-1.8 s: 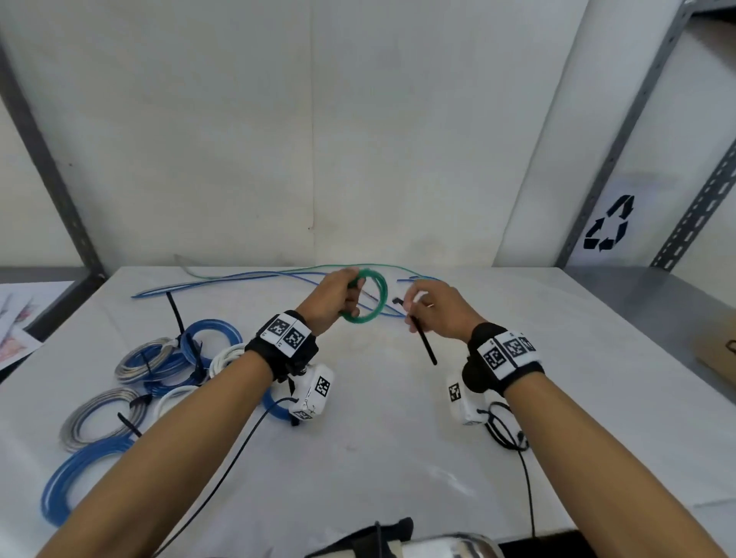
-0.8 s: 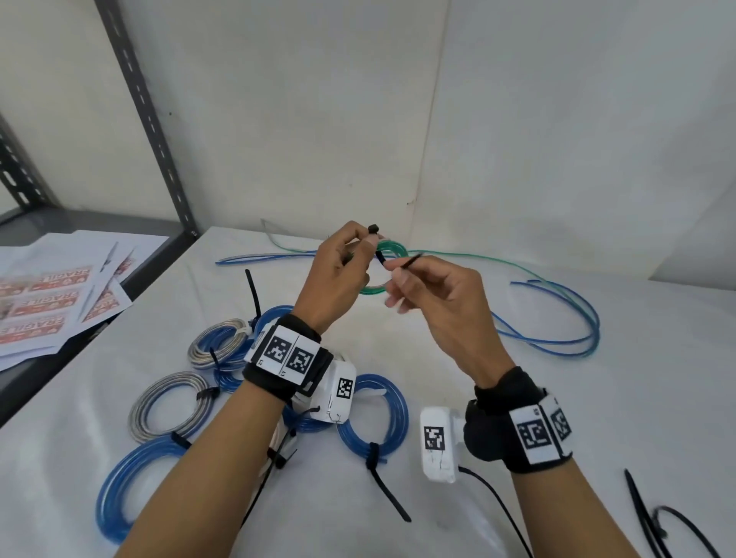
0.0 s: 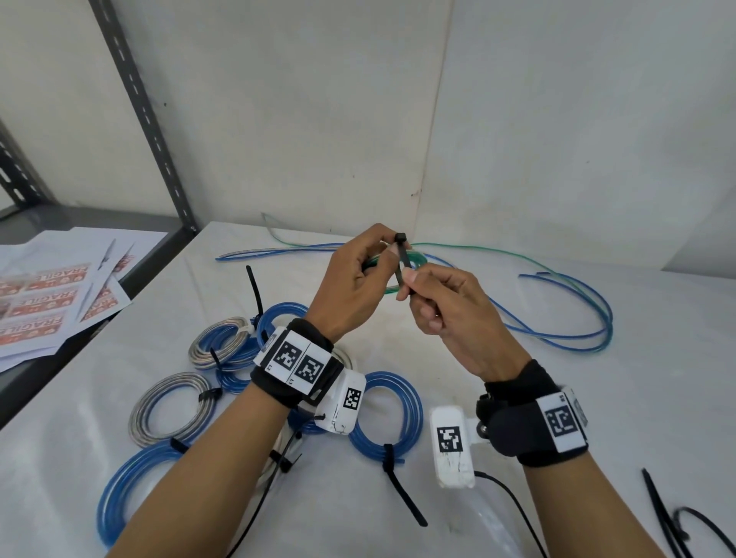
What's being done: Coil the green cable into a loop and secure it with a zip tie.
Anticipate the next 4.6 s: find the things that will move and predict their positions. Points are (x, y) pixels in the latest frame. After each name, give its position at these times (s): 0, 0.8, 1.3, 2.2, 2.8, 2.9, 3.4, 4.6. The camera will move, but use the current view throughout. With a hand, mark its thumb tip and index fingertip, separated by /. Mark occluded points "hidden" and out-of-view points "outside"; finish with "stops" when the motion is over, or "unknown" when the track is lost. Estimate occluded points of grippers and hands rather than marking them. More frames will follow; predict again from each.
coiled green cable: (403, 267) (406, 270) (408, 271) (432, 302) (463, 327) (463, 321) (465, 337) hidden
black zip tie: (401, 254) (407, 253) (409, 252) (437, 279) (474, 280) (472, 278) (488, 275) (371, 335)
left hand: (389, 246)/(400, 251) (395, 246)/(399, 259) (396, 244)/(400, 259) (423, 269)/(421, 286) (444, 284)/(450, 311) (452, 264)/(449, 310) (463, 294)/(452, 329) (352, 344)/(363, 332)
right hand: (408, 272)/(403, 301) (413, 271)/(406, 301) (412, 272)/(407, 301) (440, 246)/(428, 258) (484, 244)/(478, 250) (474, 246)/(470, 255) (501, 234)/(493, 241) (384, 294)/(392, 312)

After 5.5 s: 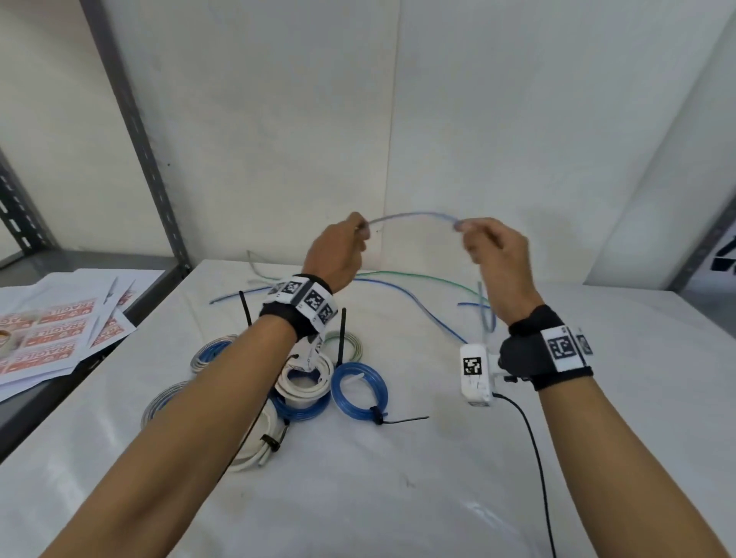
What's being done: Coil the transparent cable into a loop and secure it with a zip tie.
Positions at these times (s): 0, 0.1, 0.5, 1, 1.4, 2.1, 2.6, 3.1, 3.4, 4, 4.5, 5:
transparent bluish cable: (416, 214) (425, 208) (405, 164) (388, 169) (430, 220) (380, 290) (380, 301) (384, 271) (377, 296) (376, 283) (369, 256) (372, 258)
left hand: (353, 240)/(363, 239) (343, 228)/(350, 229) (323, 197)/(326, 211) (307, 205)/(309, 208) (369, 233)/(381, 249) (376, 269)/(377, 274) (391, 252)/(383, 286) (364, 228)/(367, 264) (388, 246)/(367, 278) (362, 239)/(361, 270) (341, 218)/(342, 251) (340, 222)/(343, 254)
right hand: (470, 231)/(459, 231) (500, 227)/(487, 225) (466, 253)/(464, 242) (416, 270)/(412, 278) (409, 244)/(408, 236) (390, 263)/(392, 264) (389, 274)/(391, 276) (404, 262)/(405, 257) (390, 271)/(389, 265) (390, 260)/(380, 256) (399, 263)/(392, 254) (396, 261)/(401, 230)

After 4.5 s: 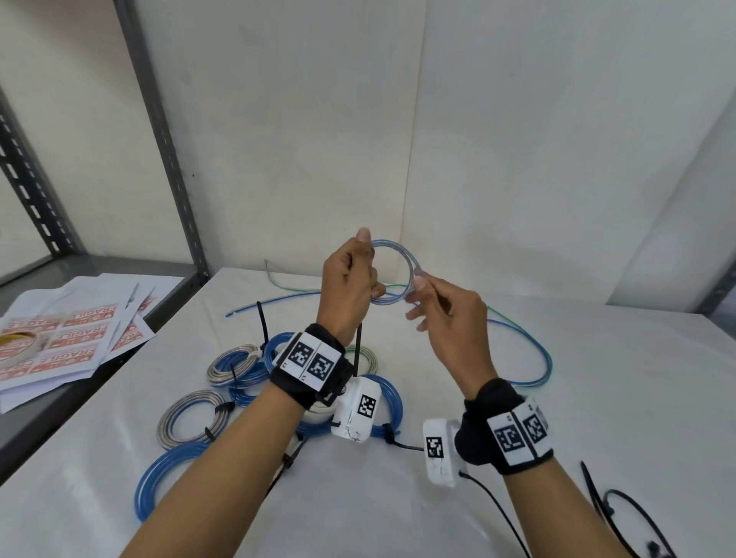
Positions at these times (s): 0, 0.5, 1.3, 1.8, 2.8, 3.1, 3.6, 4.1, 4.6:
transparent bluish cable: (390, 273) (393, 275) (392, 318) (390, 284) (391, 297) (382, 292) (385, 289) (385, 281) (396, 315)
left hand: (363, 234)/(363, 267) (362, 238)/(364, 270) (397, 284)/(385, 308) (371, 256)/(378, 278) (367, 256)/(382, 289) (363, 254)/(361, 284) (363, 251)/(375, 281) (361, 251)/(358, 279) (393, 286)/(395, 309)
right hand: (419, 281)/(412, 271) (417, 279)/(423, 248) (405, 296)/(416, 294) (410, 281)/(411, 270) (414, 281)/(412, 277) (415, 285)/(409, 274) (410, 282)/(408, 268) (419, 279)/(416, 274) (413, 293)/(408, 286)

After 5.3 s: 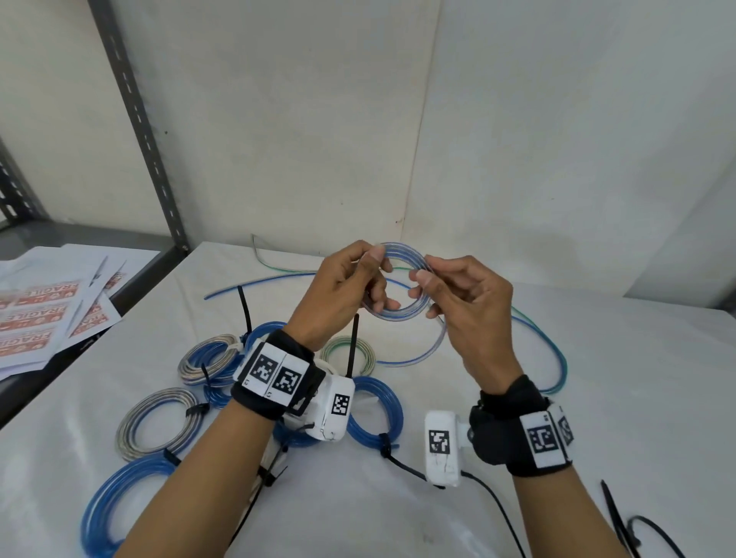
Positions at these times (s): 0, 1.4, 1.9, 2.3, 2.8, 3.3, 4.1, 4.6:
transparent bluish cable: (398, 282) (392, 275) (408, 301) (409, 294) (410, 289) (508, 374) (492, 372) (482, 359)
black zip tie: hidden hidden hidden hidden hidden hidden (580, 412) (567, 335)
curved black zip tie: hidden hidden hidden hidden hidden hidden (583, 440) (547, 383)
left hand: (382, 252)/(388, 275) (367, 235)/(373, 265) (395, 260)/(400, 295) (394, 252)/(383, 285) (382, 244)/(391, 284) (493, 328)/(493, 356) (481, 330)/(483, 355) (471, 319)/(472, 347)
right hand: (423, 276)/(425, 267) (431, 269)/(425, 259) (434, 285)/(423, 266) (434, 271)/(432, 263) (433, 282)/(436, 268) (535, 337)/(527, 337) (585, 423)/(599, 434) (567, 317)/(565, 324)

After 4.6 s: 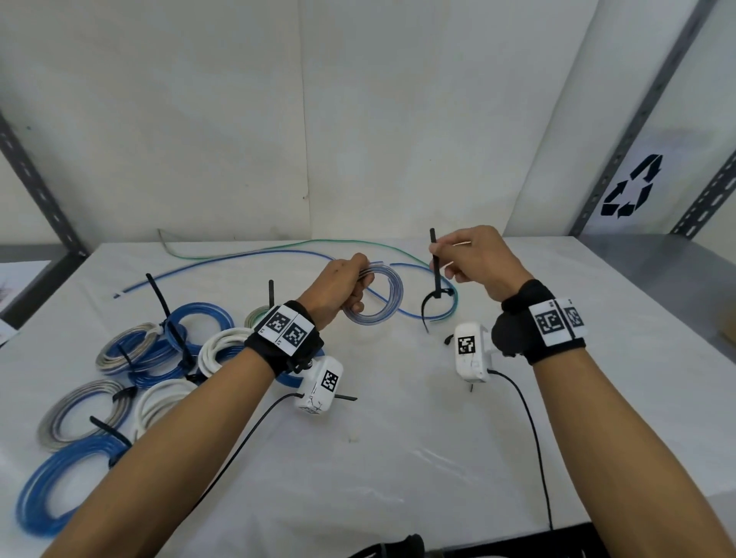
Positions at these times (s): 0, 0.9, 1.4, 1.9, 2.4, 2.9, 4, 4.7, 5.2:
transparent bluish cable: (375, 293) (303, 245) (280, 244) (285, 246) (291, 271) (278, 286) (215, 333) (202, 323) (202, 323)
black zip tie: (436, 262) (302, 221) (288, 224) (298, 226) (310, 224) (300, 218) (210, 327) (209, 318) (207, 309)
curved black zip tie: (427, 301) (319, 366) stops
transparent bluish cable: (311, 253) (311, 253) (311, 253) (311, 253) (311, 253) (311, 253) (311, 253) (199, 246) (334, 126)
left hand: (363, 263)/(365, 284) (316, 225)/(331, 230) (310, 225)/(323, 229) (320, 233)/(328, 241) (325, 249)/(330, 265) (330, 252)/(320, 282) (237, 346)/(244, 333) (309, 242)/(308, 202) (222, 136)/(215, 169)
right hand: (434, 247)/(434, 254) (346, 235)/(346, 241) (325, 236)/(328, 253) (333, 226)/(332, 247) (353, 208)/(350, 207) (352, 199)/(347, 203) (264, 263)/(268, 278) (329, 220)/(332, 224) (442, 173)/(438, 177)

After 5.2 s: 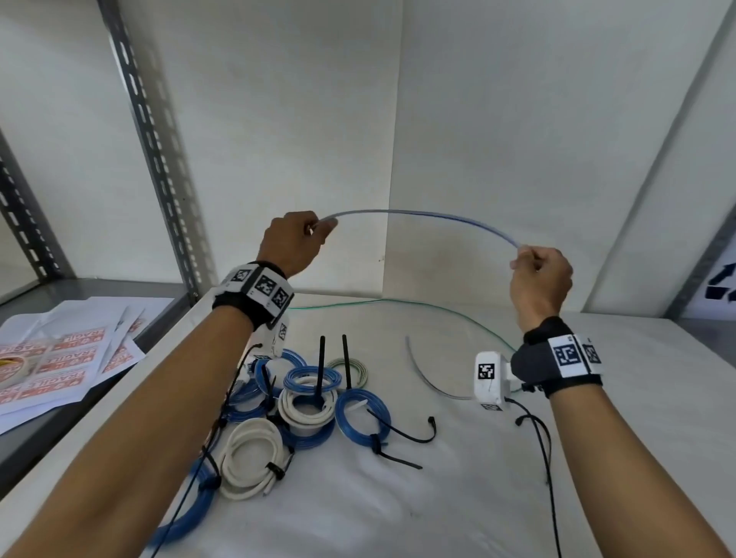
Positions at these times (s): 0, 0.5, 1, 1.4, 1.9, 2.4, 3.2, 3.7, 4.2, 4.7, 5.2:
transparent bluish cable: (423, 214) (370, 210) (380, 277) (376, 310) (367, 329) (369, 324) (353, 312) (357, 270) (362, 289) (365, 306) (354, 286)
left hand: (328, 216)/(319, 241) (314, 206)/(322, 215) (360, 263)/(377, 265) (373, 295)/(376, 309) (359, 308)/(375, 301) (364, 315)/(372, 319) (362, 267)/(349, 304) (327, 244)/(341, 271) (341, 267)/(344, 293) (356, 271)/(363, 303) (334, 259)/(339, 290)
right hand: (519, 253)/(515, 255) (392, 285)/(394, 286) (400, 279)/(389, 275) (382, 298)/(376, 261) (371, 303)/(369, 293) (373, 301)/(376, 301) (367, 299)/(365, 287) (385, 272)/(385, 260) (401, 291)/(395, 283) (388, 296)/(381, 284) (382, 294)/(377, 278)

